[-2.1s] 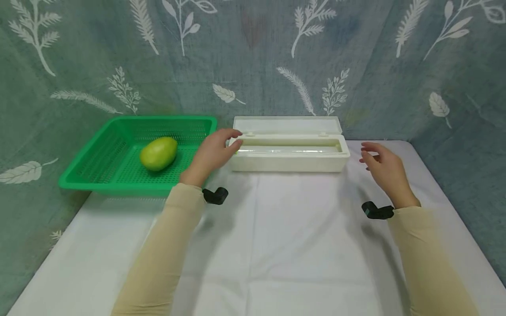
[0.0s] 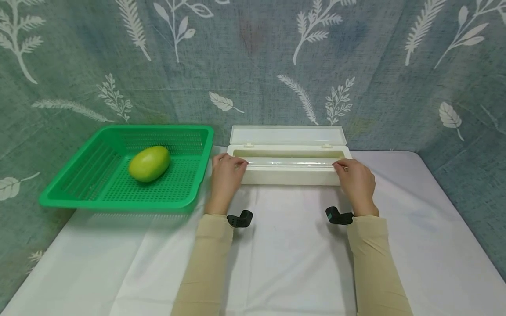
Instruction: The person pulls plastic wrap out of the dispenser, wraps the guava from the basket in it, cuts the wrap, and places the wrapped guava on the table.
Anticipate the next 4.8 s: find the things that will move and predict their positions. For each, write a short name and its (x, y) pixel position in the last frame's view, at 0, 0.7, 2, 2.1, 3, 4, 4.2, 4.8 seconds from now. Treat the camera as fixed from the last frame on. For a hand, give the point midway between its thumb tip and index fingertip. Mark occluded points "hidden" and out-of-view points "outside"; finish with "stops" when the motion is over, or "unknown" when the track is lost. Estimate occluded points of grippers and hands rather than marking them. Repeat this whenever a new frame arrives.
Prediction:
left hand: (236, 163) (236, 160) (238, 154) (238, 153) (237, 149) (238, 150) (241, 155) (241, 167)
right hand: (325, 164) (328, 160) (328, 159) (328, 159) (335, 152) (333, 155) (329, 157) (324, 164)

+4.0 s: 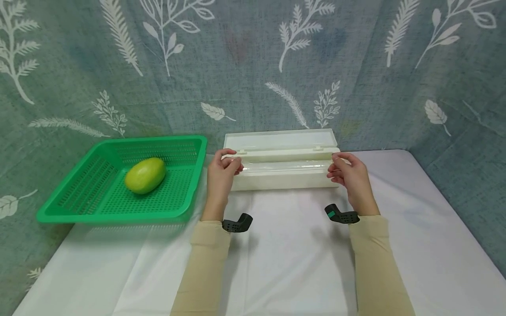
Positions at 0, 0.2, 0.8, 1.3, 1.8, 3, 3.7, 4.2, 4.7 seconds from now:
left hand: (229, 156) (232, 161) (233, 173) (231, 168) (232, 163) (227, 156) stops
right hand: (324, 157) (319, 159) (314, 165) (322, 159) (323, 155) (329, 146) (332, 146) stops

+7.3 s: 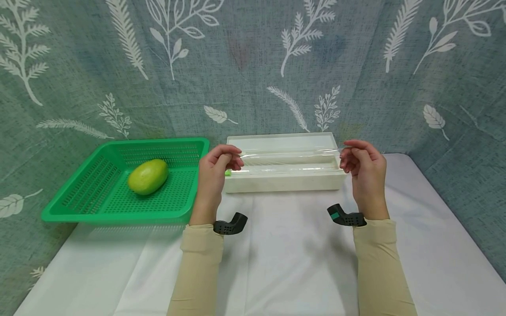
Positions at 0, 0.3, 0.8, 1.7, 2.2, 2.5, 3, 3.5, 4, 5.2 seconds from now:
clear plastic wrap: (291, 160) (291, 159) (291, 159) (291, 159) (292, 158) (291, 161) (292, 171) (290, 188) (290, 201) (287, 206)
left hand: (225, 154) (225, 153) (224, 153) (223, 152) (222, 154) (221, 156) (220, 172) (222, 207) (223, 227) (235, 238)

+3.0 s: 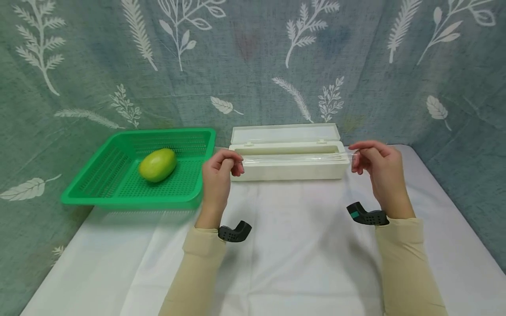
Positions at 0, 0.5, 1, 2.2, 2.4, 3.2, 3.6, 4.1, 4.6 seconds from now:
clear plastic wrap: (296, 159) (293, 175) (293, 188) (291, 194) stops
left hand: (227, 160) (229, 192) (230, 210) (241, 223) (241, 225) (240, 224) (238, 201) (257, 175) (243, 161)
right hand: (347, 147) (348, 175) (344, 204) (333, 220) stops

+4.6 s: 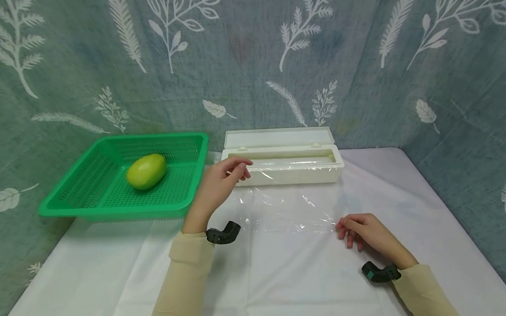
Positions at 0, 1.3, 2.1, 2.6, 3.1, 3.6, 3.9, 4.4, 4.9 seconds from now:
left hand: (239, 166) (213, 160) unknown

